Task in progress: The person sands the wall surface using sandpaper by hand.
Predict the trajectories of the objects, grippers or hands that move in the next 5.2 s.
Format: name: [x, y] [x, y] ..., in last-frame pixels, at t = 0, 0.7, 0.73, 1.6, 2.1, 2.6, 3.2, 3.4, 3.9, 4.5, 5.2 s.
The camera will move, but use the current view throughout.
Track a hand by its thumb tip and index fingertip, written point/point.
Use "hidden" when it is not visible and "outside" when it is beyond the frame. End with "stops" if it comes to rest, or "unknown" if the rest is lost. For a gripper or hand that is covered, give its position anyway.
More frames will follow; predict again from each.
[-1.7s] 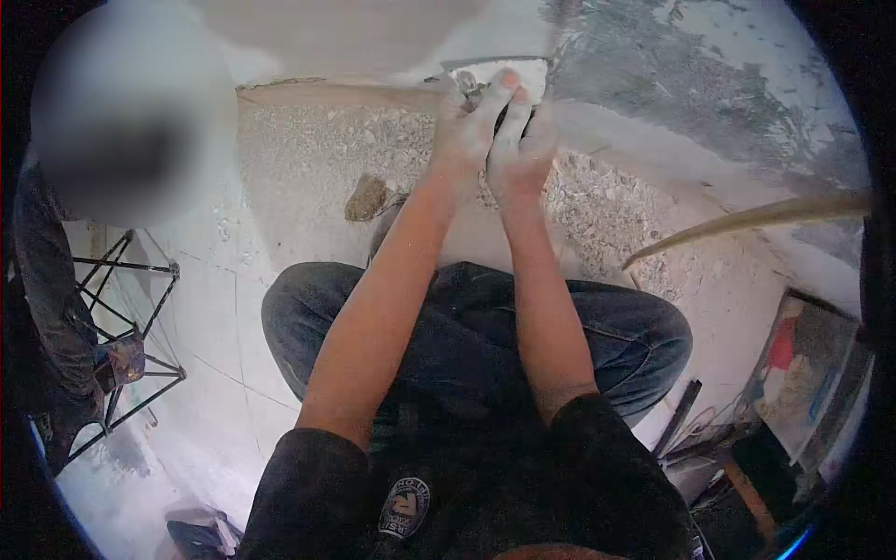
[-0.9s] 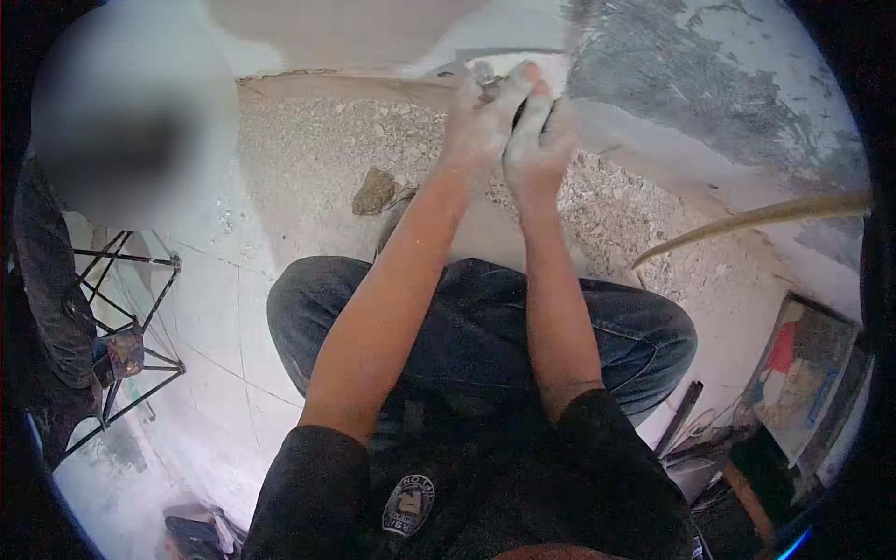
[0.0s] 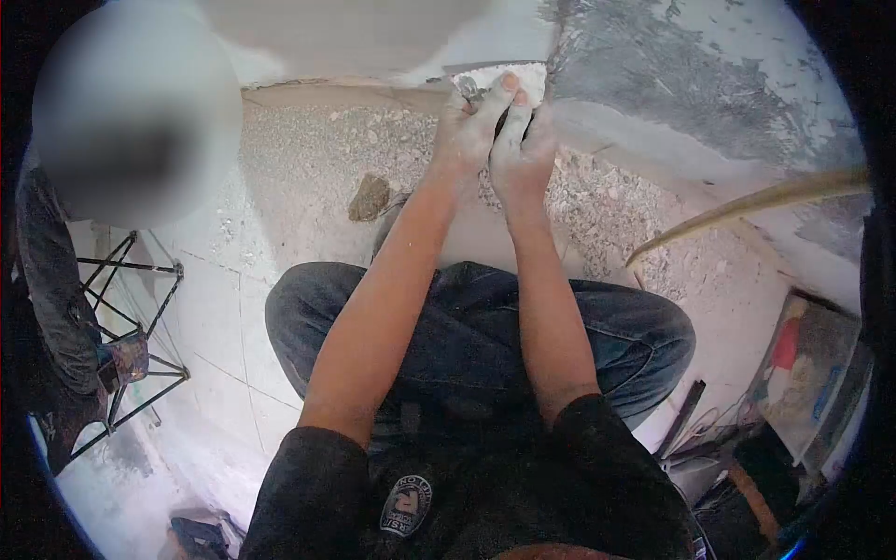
white plaster-coated scraper: [504, 84] [522, 44] [512, 49] [512, 71] [508, 70] [507, 75] [511, 65] [507, 71] [512, 69] [502, 97] [500, 92]
left hand: [508, 76]/[512, 83] [545, 47]/[548, 47] [539, 51]/[540, 50] [524, 63]/[524, 74] [520, 62]/[521, 70] [516, 71]/[513, 77] [514, 56]/[516, 64] [521, 63]/[525, 70] [522, 62]/[525, 71] [515, 94]/[513, 101] [503, 85]/[512, 91]
right hand: [520, 95]/[521, 84] [552, 56]/[529, 57] [546, 62]/[526, 62] [530, 80]/[515, 83] [528, 79]/[519, 75] [522, 85]/[511, 83] [526, 77]/[514, 84] [527, 80]/[514, 81] [528, 79]/[516, 79] [519, 103]/[506, 108] [516, 101]/[508, 103]

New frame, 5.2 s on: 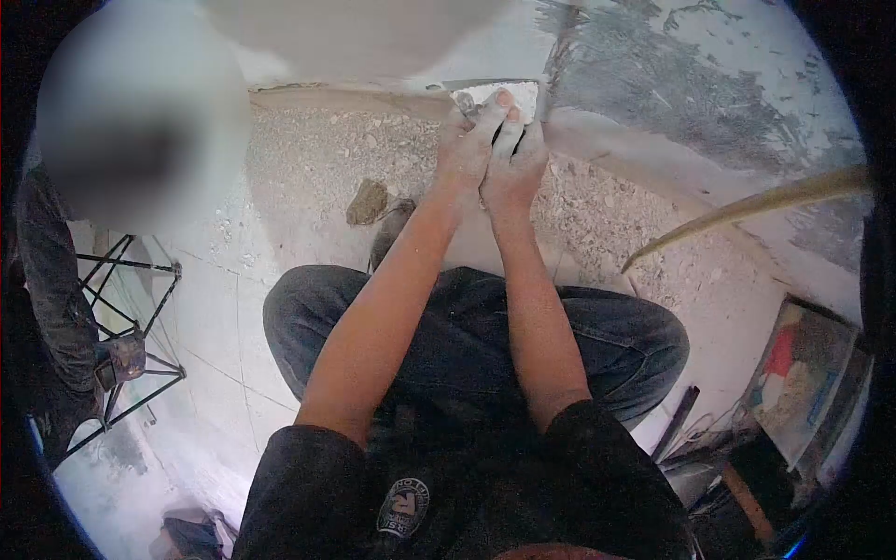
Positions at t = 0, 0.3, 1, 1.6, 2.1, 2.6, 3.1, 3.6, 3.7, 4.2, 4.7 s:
white plaster-coated scraper: [498, 101] [499, 101] [498, 95] [493, 92] [491, 85] [494, 97] [499, 87] [498, 84] [500, 81] [508, 62] [501, 113]
left hand: [502, 94]/[511, 99] [506, 96]/[508, 96] [508, 89]/[509, 94] [498, 83]/[504, 85] [498, 79]/[502, 80] [499, 85]/[507, 90] [503, 76]/[513, 81] [505, 73]/[511, 82] [508, 71]/[513, 76] [528, 52]/[524, 54] [513, 107]/[501, 109]
right hand: [514, 110]/[506, 111] [513, 111]/[506, 118] [514, 106]/[507, 103] [508, 102]/[507, 97] [506, 99]/[493, 104] [509, 106]/[501, 120] [515, 98]/[515, 88] [515, 94]/[512, 89] [516, 91]/[509, 89] [531, 71]/[521, 82] [513, 124]/[500, 129]

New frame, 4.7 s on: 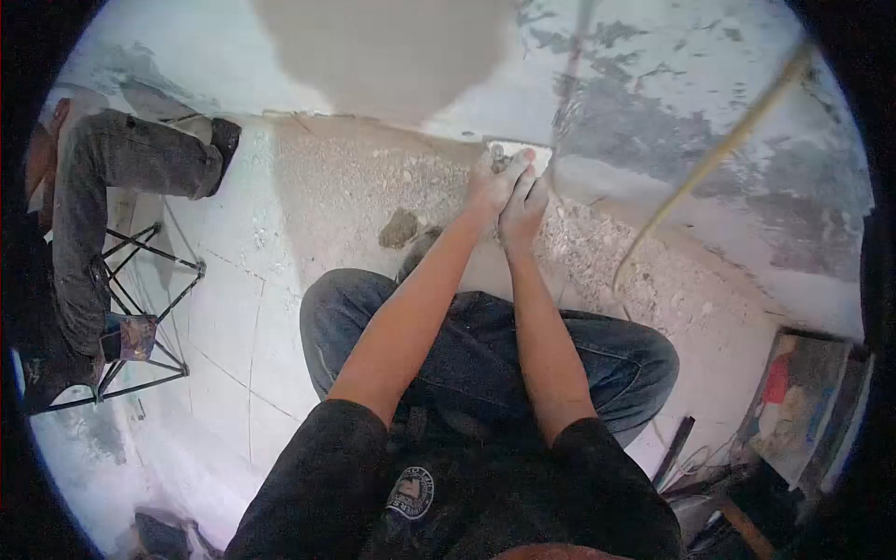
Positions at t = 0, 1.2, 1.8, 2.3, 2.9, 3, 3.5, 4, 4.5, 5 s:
white plaster-coated scraper: [519, 158] [509, 210] [520, 138] [517, 136] [517, 139] [517, 138] [518, 137] [514, 142] [519, 135] [516, 135]
left hand: [530, 154]/[520, 156] [506, 207]/[493, 200] [514, 129]/[501, 125] [519, 125]/[508, 128] [522, 127]/[517, 137] [522, 126]/[517, 136] [521, 123]/[520, 139] [518, 130]/[514, 144] [522, 122]/[522, 134] [517, 121]/[516, 138]
right hand: [529, 167]/[518, 172] [539, 221]/[532, 219] [521, 162]/[516, 155] [530, 145]/[525, 136] [529, 145]/[533, 132] [530, 145]/[535, 134] [529, 142]/[532, 131] [525, 149]/[529, 136] [530, 140]/[527, 134] [530, 136]/[527, 128]

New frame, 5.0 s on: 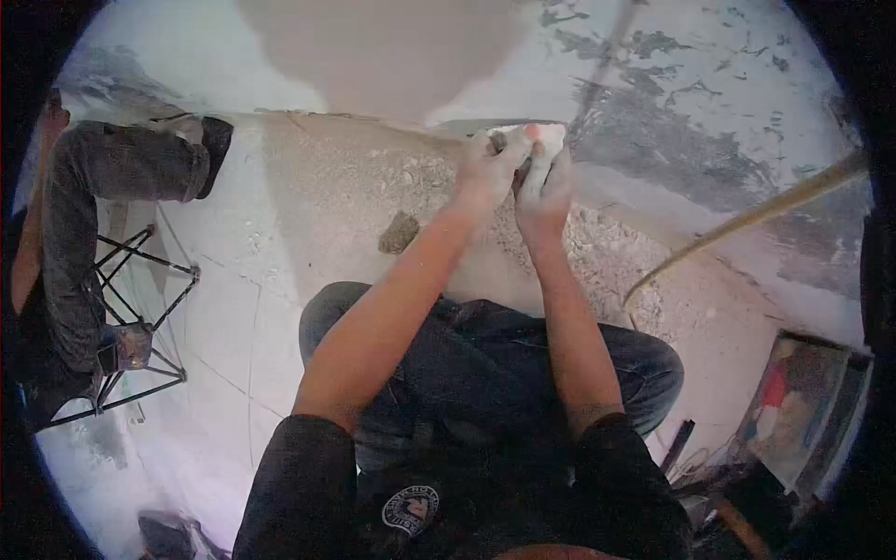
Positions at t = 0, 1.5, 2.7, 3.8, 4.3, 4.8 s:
white plaster-coated scraper: [528, 141] [565, 173] hidden [509, 170] [557, 121] [527, 137]
left hand: [529, 126]/[527, 144] [581, 177]/[553, 129] [549, 257]/[508, 204] [524, 178]/[503, 129] [559, 138]/[531, 97] [536, 121]/[513, 115]
right hand: [543, 143]/[538, 133] [553, 183]/[554, 177] [502, 234]/[512, 216] [531, 209]/[522, 188] [567, 149]/[560, 140] [541, 157]/[537, 149]

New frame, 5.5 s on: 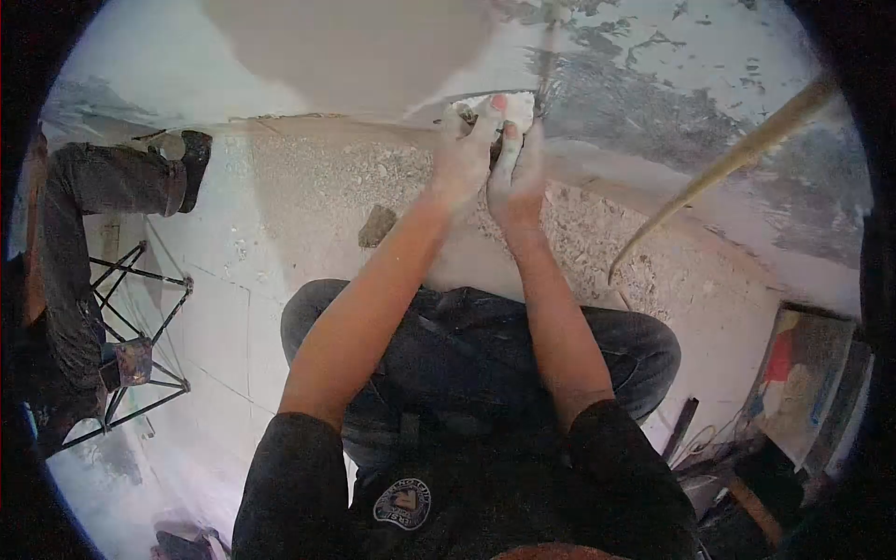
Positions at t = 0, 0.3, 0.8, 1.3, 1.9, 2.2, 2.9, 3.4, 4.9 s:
white plaster-coated scraper: [500, 113] [490, 119] [497, 116] [509, 114] [517, 107] [497, 119] [492, 122] [501, 134] [492, 112]
left hand: [498, 96]/[496, 109] [491, 96]/[488, 106] [501, 102]/[489, 112] [497, 93]/[485, 98] [525, 99]/[494, 100] [513, 109]/[501, 114] [512, 106]/[494, 108] [512, 111]/[496, 119] [507, 100]/[498, 108]
right hand: [513, 123]/[510, 110] [507, 130]/[507, 118] [506, 130]/[507, 117] [502, 135]/[517, 115] [513, 132]/[530, 106] [497, 144]/[511, 121] [505, 134]/[500, 129] [495, 153]/[504, 139] [508, 126]/[502, 112]

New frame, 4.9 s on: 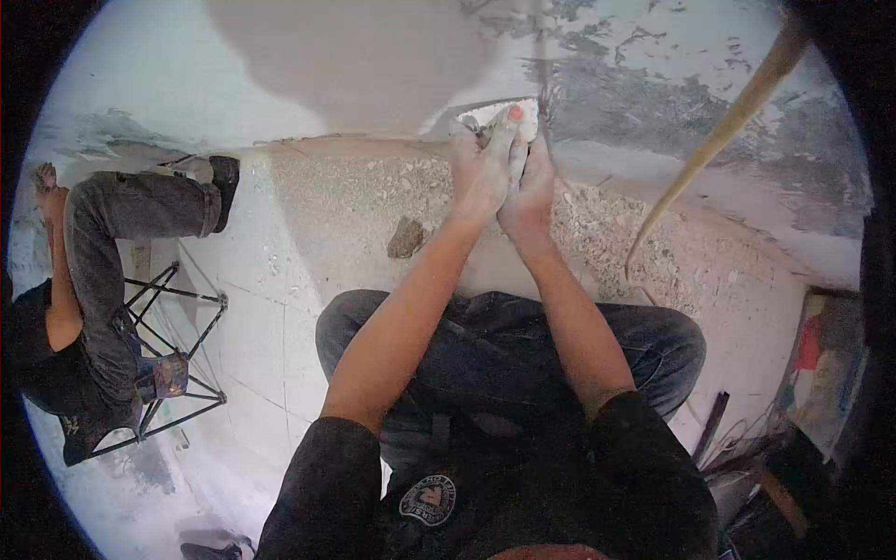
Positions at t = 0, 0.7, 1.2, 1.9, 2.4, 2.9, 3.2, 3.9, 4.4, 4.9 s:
left hand: [513, 109]/[507, 117] [507, 118]/[492, 129] [514, 115]/[496, 121] [509, 107]/[510, 121] [513, 106]/[515, 124] [513, 112]/[518, 132] [517, 110]/[504, 116] [511, 118]/[494, 125] [510, 113]/[507, 120] [505, 114]/[503, 122]
right hand: [517, 134]/[511, 121] [516, 143]/[513, 133] [515, 138]/[512, 131] [514, 136]/[514, 127] [516, 133]/[521, 124] [515, 139]/[517, 137] [517, 137]/[520, 129] [511, 144]/[515, 142] stops

